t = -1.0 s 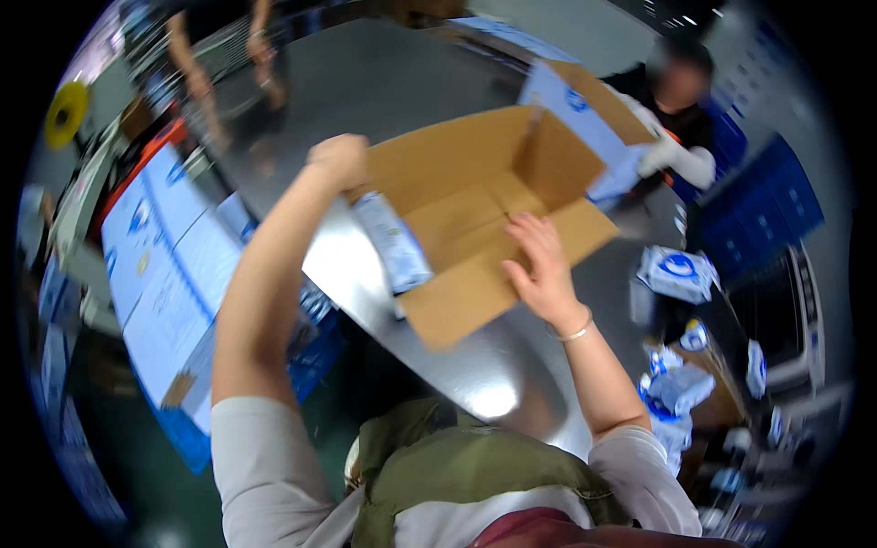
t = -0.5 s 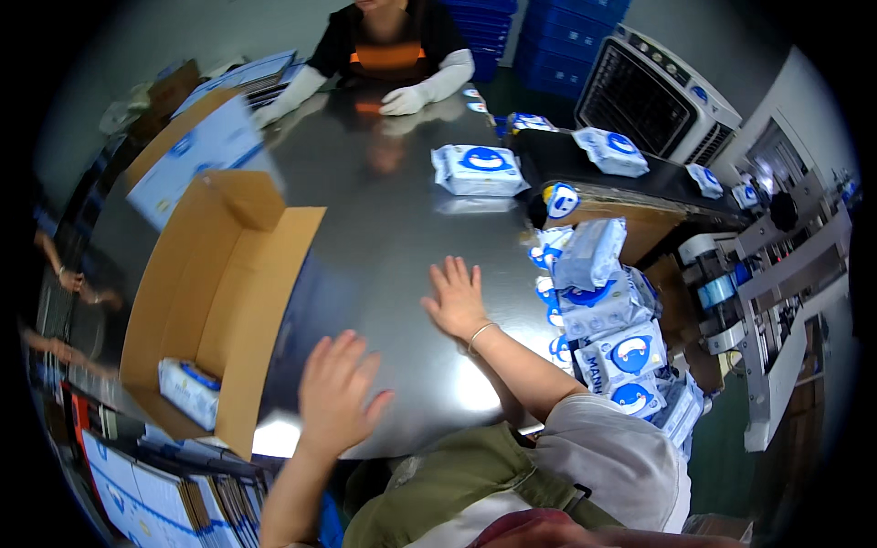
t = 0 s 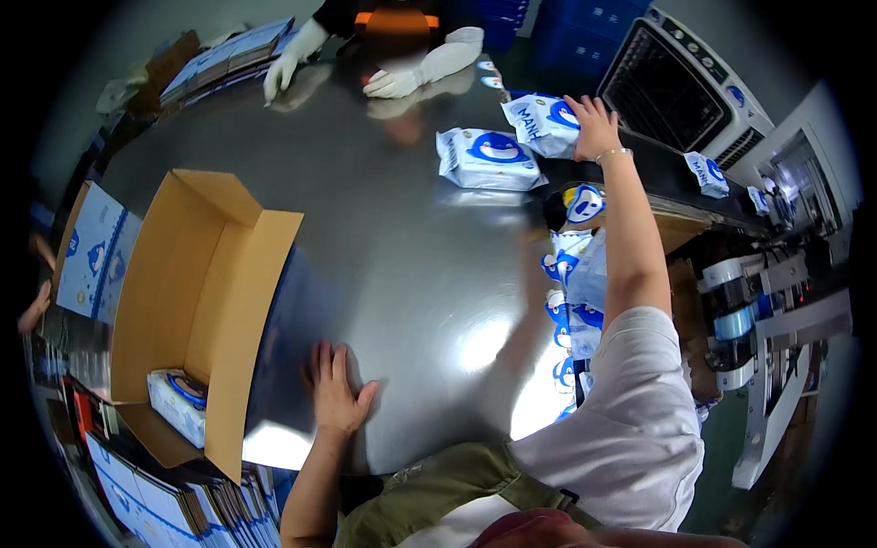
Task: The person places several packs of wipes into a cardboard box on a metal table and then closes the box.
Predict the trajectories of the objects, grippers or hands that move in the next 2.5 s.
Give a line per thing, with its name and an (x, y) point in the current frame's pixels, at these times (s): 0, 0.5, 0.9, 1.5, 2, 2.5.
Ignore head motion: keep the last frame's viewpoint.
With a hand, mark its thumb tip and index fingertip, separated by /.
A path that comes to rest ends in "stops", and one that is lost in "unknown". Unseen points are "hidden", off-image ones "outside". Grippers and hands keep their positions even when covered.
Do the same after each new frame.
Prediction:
blue and white wipes pack: (547, 125) (412, 258) (513, 459) (336, 425) (352, 408) (333, 397)
blue and white wipes pack: (489, 159) (452, 268) (424, 365) (330, 453) (338, 457) (335, 448)
blue and white wipes pack: (758, 200) (758, 200) (758, 200) (758, 200) (758, 200) (534, 111)
left hand: (378, 384)/(341, 348) (371, 379)/(341, 347) (361, 407)/(325, 369) (341, 460)/(311, 399) (365, 399)/(328, 360) (375, 403)/(336, 369)
right hand: (580, 155)/(566, 99) (485, 227)/(469, 177) (445, 351)/(420, 263) (326, 428)/(294, 354) (538, 191)/(549, 144) (560, 133)/(540, 90)

